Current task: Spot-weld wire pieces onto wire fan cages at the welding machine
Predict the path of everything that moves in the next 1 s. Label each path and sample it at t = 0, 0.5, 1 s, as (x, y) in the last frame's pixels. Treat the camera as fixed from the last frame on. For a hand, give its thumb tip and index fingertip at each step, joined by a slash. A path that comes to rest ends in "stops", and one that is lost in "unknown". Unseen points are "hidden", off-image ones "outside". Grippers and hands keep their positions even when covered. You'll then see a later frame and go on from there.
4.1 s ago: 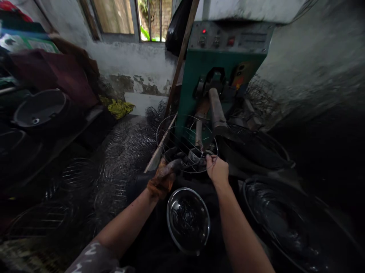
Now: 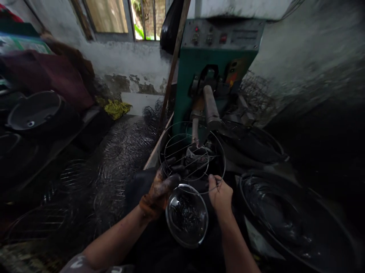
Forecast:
round wire fan cage: (191, 156) (188, 155) (181, 142)
left hand: (178, 177)/(176, 160) (164, 176)/(169, 165) unknown
right hand: (211, 173)/(208, 183) (207, 172)/(204, 180) (203, 151)/(203, 152)

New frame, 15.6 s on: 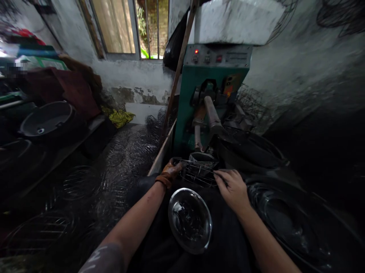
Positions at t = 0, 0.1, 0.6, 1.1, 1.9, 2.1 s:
thin metal rod: (212, 172) (212, 173) (205, 169) (205, 170) (206, 168) (205, 166)
right hand: (216, 176)/(211, 173) (216, 175)/(212, 173) (207, 173)/(203, 172) (208, 173)/(203, 173) (208, 171)/(203, 171) (206, 169)/(202, 168)

